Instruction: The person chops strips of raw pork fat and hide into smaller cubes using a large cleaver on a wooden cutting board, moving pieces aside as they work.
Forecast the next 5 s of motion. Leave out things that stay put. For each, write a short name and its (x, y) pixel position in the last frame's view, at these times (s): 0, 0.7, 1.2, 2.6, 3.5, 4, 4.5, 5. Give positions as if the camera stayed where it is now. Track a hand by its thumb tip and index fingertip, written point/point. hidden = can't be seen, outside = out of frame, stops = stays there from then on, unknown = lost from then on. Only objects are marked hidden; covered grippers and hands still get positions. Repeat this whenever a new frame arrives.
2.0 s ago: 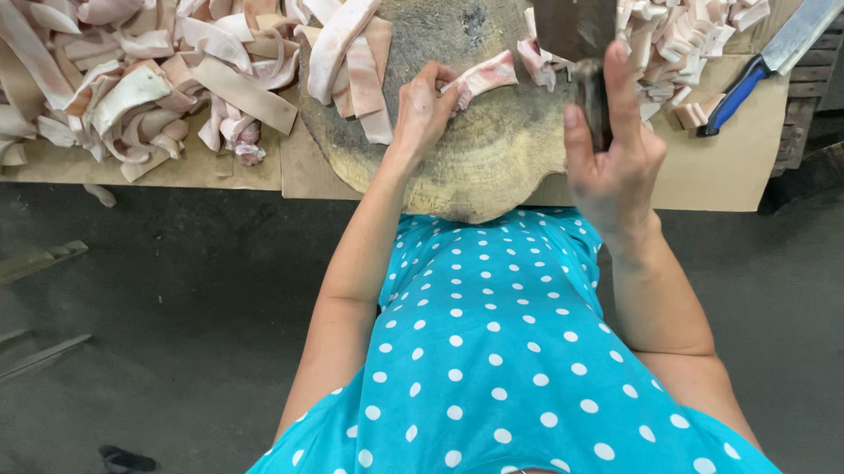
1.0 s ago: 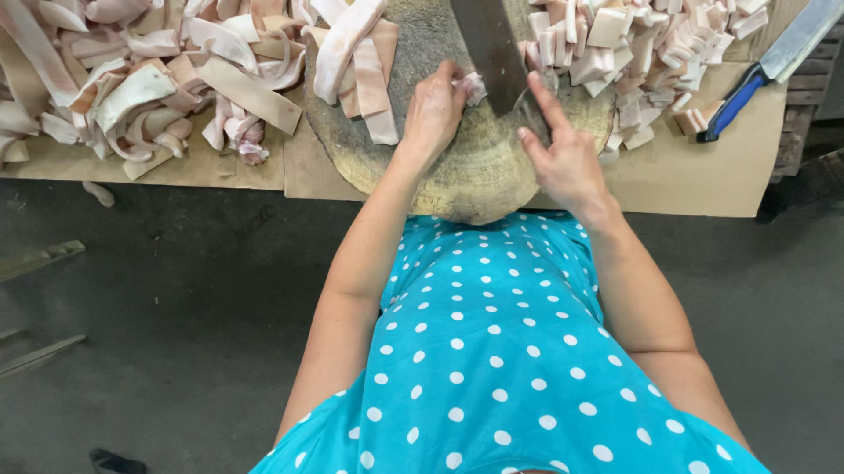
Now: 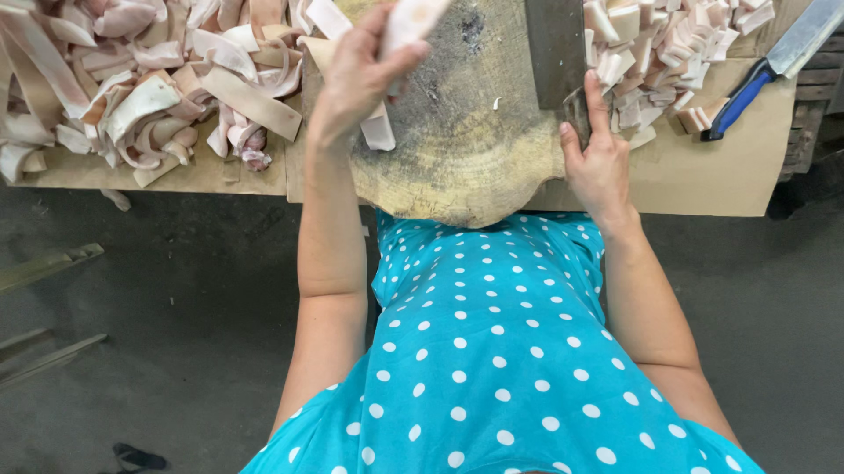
large steel cleaver: (557, 53) (604, 27) (580, 28) (463, 50) (523, 60) (523, 61) (549, 39) (534, 38)
long pale pork fat strip: (414, 21) (486, 75) (477, 80) (471, 86) hidden hidden hidden hidden
pinkish pork hide strip: (367, 84) (367, 84) (367, 84) (367, 84) (370, 66) (468, 73) (474, 72) (466, 84)
left hand: (420, 51)/(415, 20) (456, 98)/(441, 77) (452, 91)/(443, 81) (458, 85)/(451, 71) (376, 72)/(364, 50) (437, 79)/(429, 55) (452, 83)/(441, 76) (455, 89)/(448, 77)
right hand: (565, 126)/(598, 71) (592, 109)/(649, 70) (579, 117)/(624, 51) (501, 147)/(504, 92) (547, 138)/(567, 86) (540, 145)/(562, 85) (539, 124)/(592, 79) (541, 124)/(583, 73)

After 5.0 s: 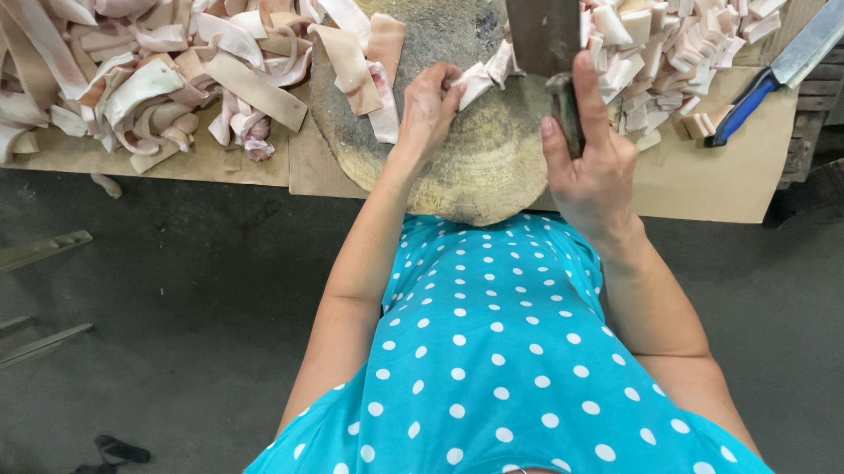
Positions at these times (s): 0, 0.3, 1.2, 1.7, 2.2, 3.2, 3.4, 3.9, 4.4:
large steel cleaver: (545, 37) (467, 56) (531, 57) (473, 74) (567, 52) (563, 43) (577, 33) (580, 42) (563, 49)
beige pork hide strip: (350, 68) (350, 68) (327, 51) (413, 38) (505, 73) (492, 70) (500, 74) (497, 83) (494, 93)
left hand: (461, 88)/(454, 76) (445, 83)/(442, 70) (351, 75)/(328, 50) (379, 33)/(401, 19) (490, 72)/(483, 67) (452, 82)/(453, 74) (461, 85)/(458, 76) (468, 88)/(467, 79) (469, 85)/(473, 80)
right hand: (548, 123)/(592, 73) (495, 147)/(504, 88) (555, 141)/(575, 85) (524, 180)/(526, 130) (579, 124)/(605, 70) (571, 114)/(604, 58) (566, 114)/(617, 62) (574, 131)/(626, 84) (571, 138)/(606, 95)

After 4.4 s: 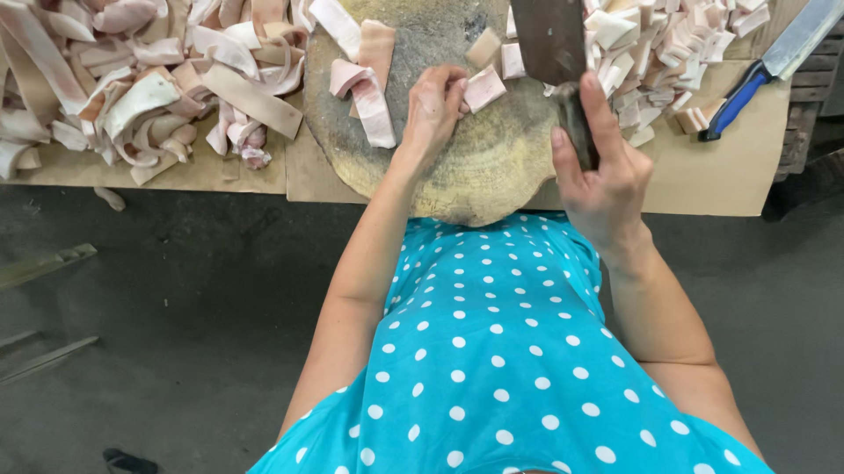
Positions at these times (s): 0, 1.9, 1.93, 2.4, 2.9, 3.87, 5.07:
large steel cleaver: (550, 42) outside outside outside outside (576, 35) (602, 18)
white pork fat strip: (336, 25) (336, 25) (336, 25) (336, 25) (336, 25) hidden (504, 72)
small pork fat cube: hidden (561, 41) (561, 41) outside hidden hidden hidden
right hand: (561, 133)/(594, 89) outside outside (697, 69)/(751, 7) (644, 92)/(685, 29) (580, 144)/(612, 76) (597, 107)/(643, 55)

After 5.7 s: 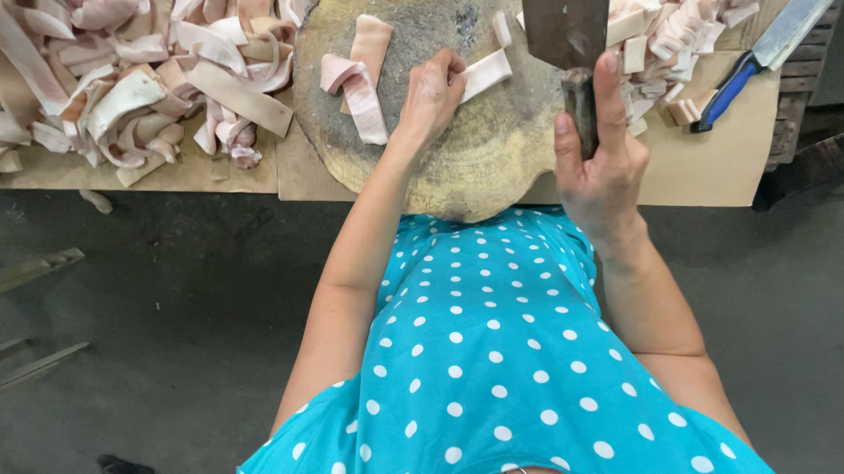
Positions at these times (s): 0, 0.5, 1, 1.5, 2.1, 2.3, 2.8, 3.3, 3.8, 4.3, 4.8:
large steel cleaver: (566, 33) (549, 36) (523, 42) (471, 65) (556, 52) (552, 50) (513, 40) (563, 26) (597, 22) (566, 21) (524, 28)
pink pork strip with red patch: (360, 96) (360, 96) (360, 96) (364, 91) (463, 42) (472, 60) (466, 80) (468, 76) (472, 77) (473, 77) (464, 78)
left hand: (462, 77)/(459, 71) (471, 68)/(469, 65) (446, 67)/(445, 54) (352, 56)/(349, 40) (425, 55)/(427, 56) (439, 85)/(436, 83) (434, 89)/(425, 84) (437, 82)/(431, 76) (450, 78)/(442, 71) stops
right hand: (559, 120)/(603, 72) (553, 124)/(589, 73) (538, 117)/(562, 56) (515, 148)/(528, 92) (564, 137)/(596, 75) (564, 130)/(591, 72) (535, 122)/(560, 63) (547, 117)/(585, 64) (573, 116)/(627, 62) (559, 116)/(605, 57) (540, 125)/(570, 71)

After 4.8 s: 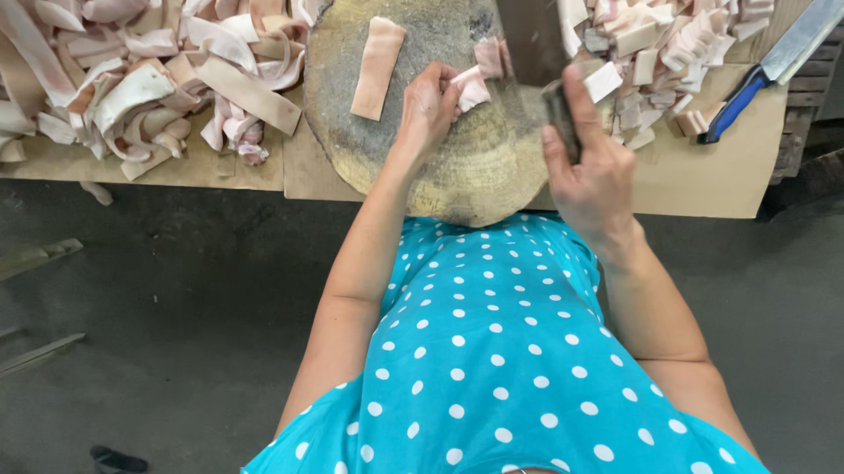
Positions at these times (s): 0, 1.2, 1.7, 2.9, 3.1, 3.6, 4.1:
large steel cleaver: (533, 42) (495, 64) (566, 58) (515, 58) (565, 41) (523, 57) (388, 68)
short tan pork hide strip: (378, 68) (378, 36) (497, 73) (482, 79) (488, 79) (480, 84) (451, 76)
left hand: (458, 85)/(454, 78) (373, 69)/(367, 48) (457, 83)/(454, 75) (464, 84)/(462, 77) (468, 81)/(471, 73) (464, 75)/(468, 64) (261, 91)/(214, 83)
right hand: (546, 136)/(577, 84) (523, 154)/(540, 103) (569, 132)/(602, 78) (537, 143)/(555, 85) (553, 131)/(590, 74) (541, 138)/(567, 77) (448, 157)/(445, 101)

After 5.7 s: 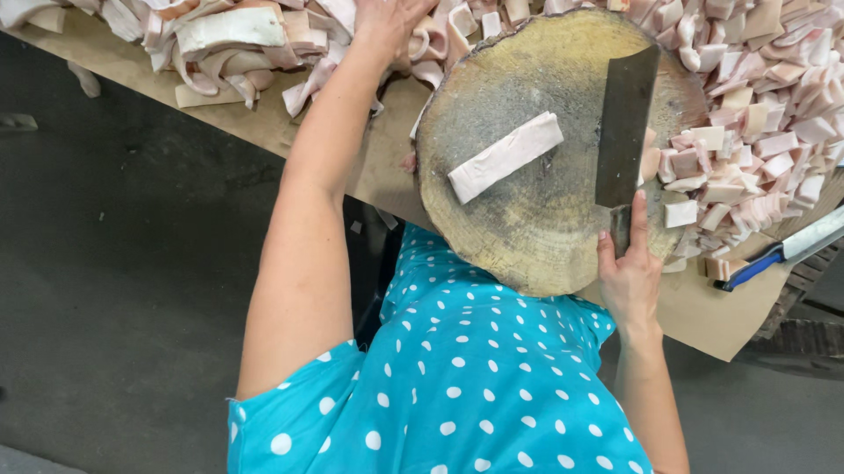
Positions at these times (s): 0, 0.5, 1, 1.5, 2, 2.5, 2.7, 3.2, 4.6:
large steel cleaver: (625, 129) (584, 95) (604, 148) (672, 204) (688, 213) (684, 214) (688, 212) stops
bunch of pork fat strips: hidden hidden (478, 133) (535, 171) (515, 171) (513, 165) (514, 149) (509, 142) (509, 142)
long white pork fat strip: hidden hidden (490, 155) (526, 203) (520, 194) (520, 194) (520, 194) (603, 204) (610, 201)
right hand: (603, 231)/(649, 185) (566, 209)/(611, 164) (591, 248)/(638, 206) (653, 288)/(704, 256) (654, 285)/(713, 257) stops

